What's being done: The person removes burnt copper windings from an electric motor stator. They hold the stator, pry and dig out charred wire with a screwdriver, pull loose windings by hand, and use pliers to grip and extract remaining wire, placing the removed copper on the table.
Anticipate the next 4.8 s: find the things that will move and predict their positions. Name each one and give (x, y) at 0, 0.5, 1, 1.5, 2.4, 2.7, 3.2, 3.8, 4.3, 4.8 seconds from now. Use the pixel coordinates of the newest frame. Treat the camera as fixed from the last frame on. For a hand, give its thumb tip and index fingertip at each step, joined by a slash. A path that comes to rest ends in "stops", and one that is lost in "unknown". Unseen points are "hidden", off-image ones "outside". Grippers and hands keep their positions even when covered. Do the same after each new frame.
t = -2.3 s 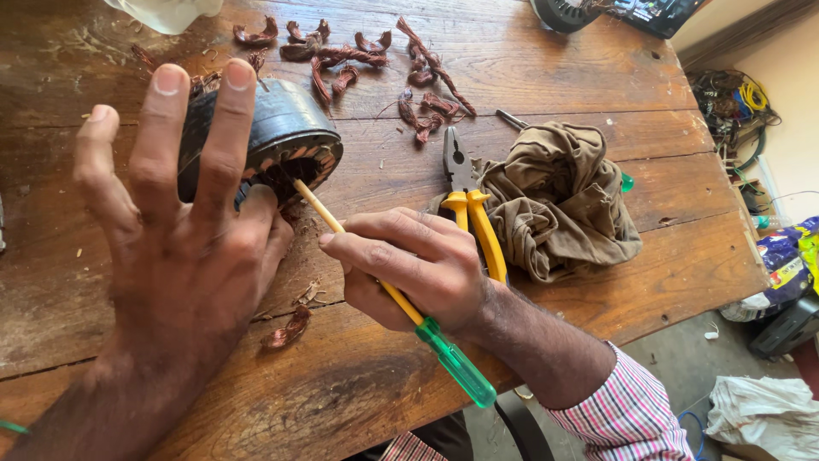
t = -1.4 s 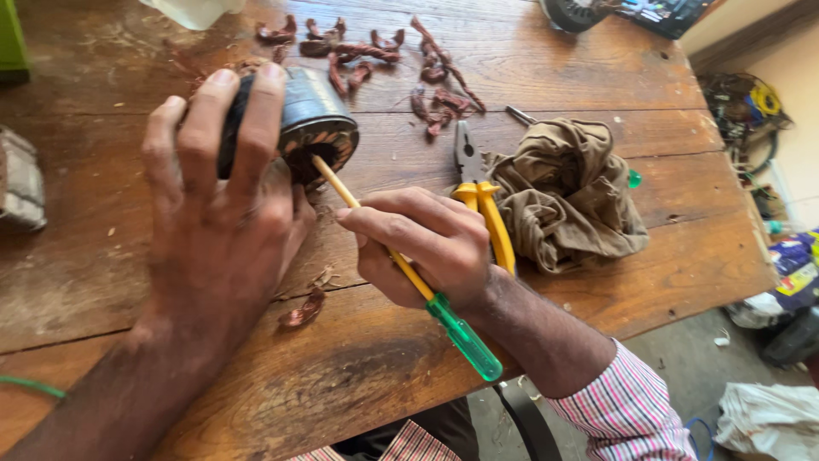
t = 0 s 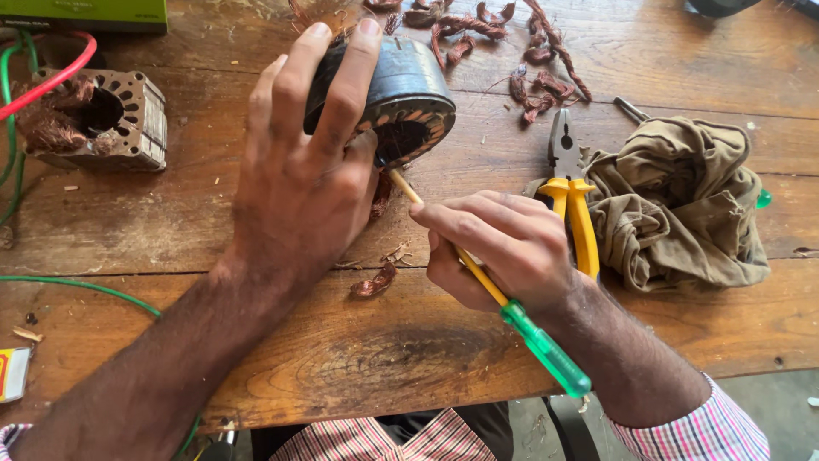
black cylindrical motor stator: (390, 100) (401, 107) (389, 104) (393, 104) (399, 117) (401, 123) (404, 123) (414, 121) (411, 128) (420, 129)
green-handled screwdriver: (494, 289) (490, 289) (485, 274) (509, 262) (519, 285) (520, 286) (519, 284) (527, 294) (529, 299) (519, 299)
left hand: (366, 140)/(357, 113) (384, 161)/(392, 118) (373, 159)/(379, 121) (370, 157)/(381, 118) (401, 172)/(394, 138) (400, 179)/(396, 159) (394, 172)/(390, 147) (398, 181)/(388, 146) (391, 152)/(376, 133) (413, 226)/(415, 149)
right hand: (447, 226)/(422, 206) (438, 254)/(414, 223) (430, 231)/(407, 209) (455, 202)/(434, 198) (478, 221)/(461, 209) (479, 223)/(464, 213) (474, 221)/(460, 212) (480, 227)/(466, 220) (485, 236)/(468, 224) (467, 250)/(451, 234)

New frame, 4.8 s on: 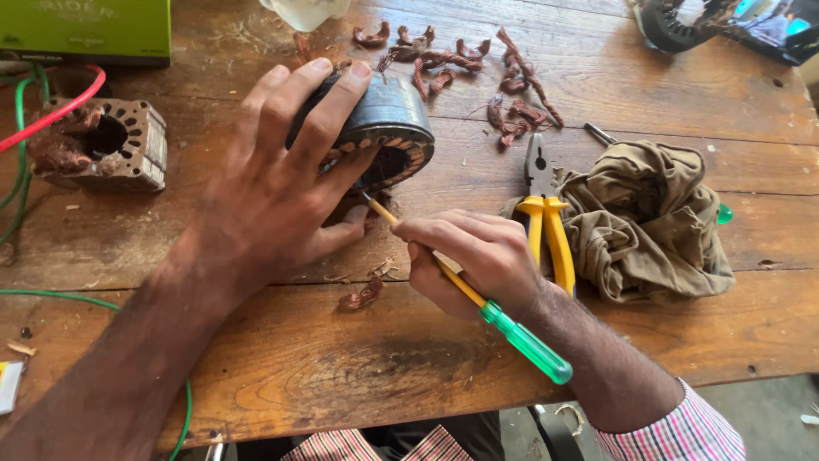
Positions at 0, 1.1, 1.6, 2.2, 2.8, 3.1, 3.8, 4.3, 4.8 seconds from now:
black cylindrical motor stator: (374, 128) (366, 123) stops
green-handled screwdriver: (471, 292) (455, 270) (436, 273) (467, 295) (461, 306) (437, 294) (436, 296) (432, 297) (441, 285)
left hand: (371, 224)/(369, 147) (353, 187)/(356, 144) (352, 175)/(356, 135) (344, 183)/(345, 158) (354, 208)/(359, 163) (349, 211)/(353, 158) (353, 208)/(356, 158) (361, 206)/(361, 153) (350, 204)/(356, 153)
right hand: (420, 245)/(401, 227) (403, 234)/(382, 215) (395, 223)/(370, 203) (430, 228)/(407, 214) (418, 247)/(395, 232) (399, 259)/(371, 233) (396, 266)/(357, 231) (393, 256)/(363, 232) (396, 252)/(357, 235)

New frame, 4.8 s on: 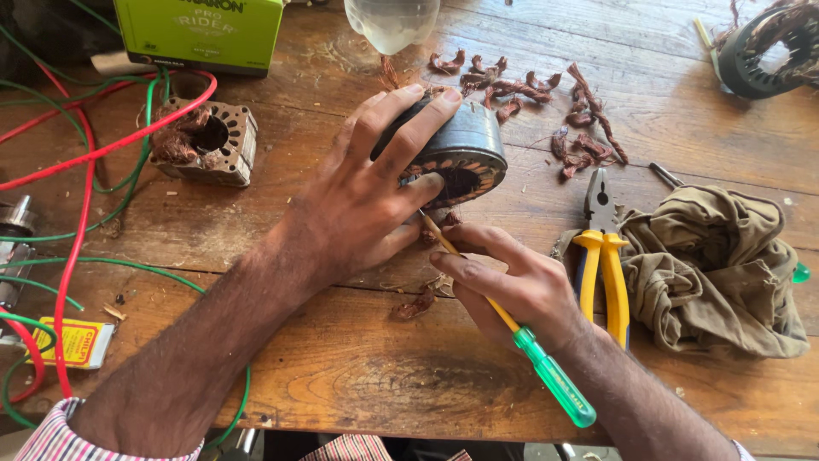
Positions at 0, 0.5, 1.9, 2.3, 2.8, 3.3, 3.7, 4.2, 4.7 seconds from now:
black cylindrical motor stator: (450, 149) (453, 149) (456, 143) (441, 148) (447, 147) (458, 150) (479, 163) stops
green-handled screwdriver: (507, 318) (509, 316) (549, 324) (544, 316) (556, 320) (576, 333) (602, 362) (606, 360) (600, 348)
left hand: (422, 226)/(436, 179) (427, 217)/(442, 177) (437, 193)/(437, 171) (428, 207)/(429, 179) (452, 194)/(429, 177) (455, 210)/(429, 183) (453, 220)/(441, 205) (455, 220)/(430, 199) (465, 208)/(452, 180)
right hand: (461, 278)/(430, 258) (459, 264)/(438, 234) (500, 236)/(483, 219) (506, 251)/(489, 218) (511, 245)/(499, 217) (524, 250)/(512, 228) (548, 272)/(540, 253) (554, 266)/(543, 249) (548, 259)/(540, 243)

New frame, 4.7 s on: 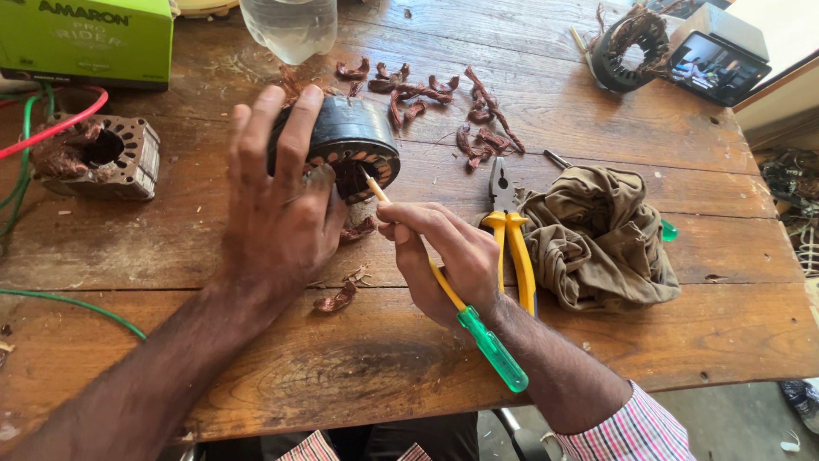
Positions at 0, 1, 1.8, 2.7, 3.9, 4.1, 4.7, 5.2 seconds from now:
green-handled screwdriver: (450, 292) (451, 292) (449, 290) (442, 293) (434, 292) (436, 292) (435, 296) (443, 298)
left hand: (342, 191)/(324, 165) (343, 192)/(325, 167) (344, 184)/(309, 161) (333, 165)/(314, 155) (322, 172)/(301, 167) (335, 178)/(296, 170) (330, 176)/(318, 164) (336, 174)/(318, 170)
right hand: (402, 221)/(388, 206) (400, 221)/(386, 208) (394, 222)/(381, 206) (386, 226)/(376, 209) (377, 225)/(371, 207) (378, 228)/(373, 209) (376, 229)/(371, 209) (387, 239)/(383, 219)

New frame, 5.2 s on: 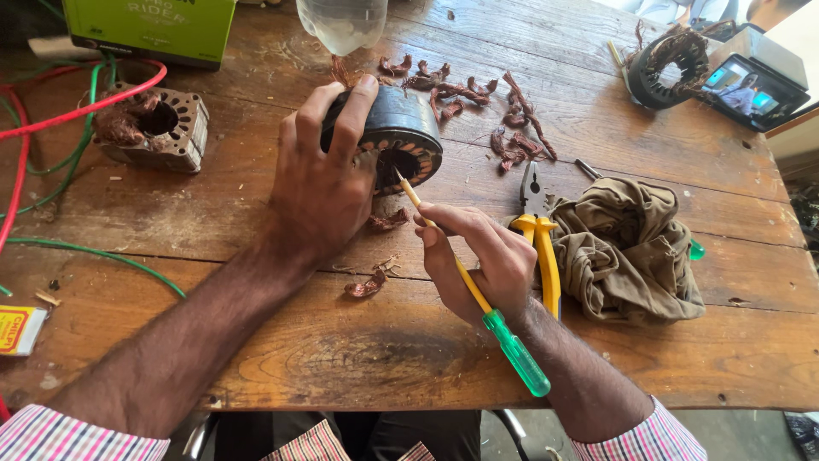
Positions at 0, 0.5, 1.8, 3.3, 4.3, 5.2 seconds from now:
black cylindrical motor stator: (389, 136) (386, 130) (338, 137) (282, 134) (260, 122) (290, 137)
green-handled screwdriver: (476, 292) (473, 291) (661, 247) (556, 218) stops
yellow-handled pliers: (535, 225) (535, 225) (535, 225) (638, 264) (361, 247) (378, 261)
left hand: (379, 161)/(361, 156) (390, 175)/(365, 137) (317, 184)/(307, 157) (271, 144)/(285, 74) (299, 145)/(248, 67) (324, 180)/(298, 73)
right hand: (430, 227)/(429, 206) (425, 222)/(425, 201) (634, 194)/(619, 185) (567, 430)/(540, 376) (321, 325)/(266, 287) (316, 346)/(319, 337)

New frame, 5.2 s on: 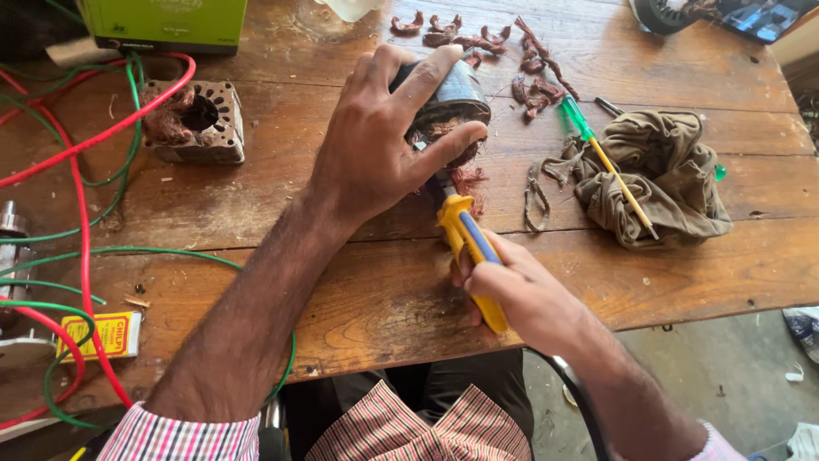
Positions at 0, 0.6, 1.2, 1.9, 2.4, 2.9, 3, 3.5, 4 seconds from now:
black cylindrical motor stator: (443, 108) (419, 88) (453, 99) (458, 89) (459, 83) (457, 88) (459, 90) (466, 99) (450, 83)
yellow-handled pliers: (457, 215) (465, 210) (488, 220) (527, 257) (485, 178) (528, 272) (533, 279) (509, 231) (466, 167)
frayed tuft of copper wire: (463, 182) (474, 165) (481, 169) (481, 169) (482, 147) (474, 175) (483, 178) (483, 178) (465, 145)
left hand: (479, 139)/(445, 51) (439, 89)/(399, 26) (484, 121)/(459, 40) (481, 115)/(464, 37) (483, 112)/(468, 28) (483, 115)/(467, 31) (489, 115)/(471, 34) (484, 116)/(477, 43) (469, 99)/(457, 30)
right hand: (470, 278)/(463, 273) (480, 277)/(487, 254) (510, 278)/(491, 280) (595, 314)/(537, 297) (540, 218)/(487, 209) (562, 340)/(543, 333) (571, 346)/(541, 330) (569, 288)/(509, 269) (513, 202)/(480, 212)

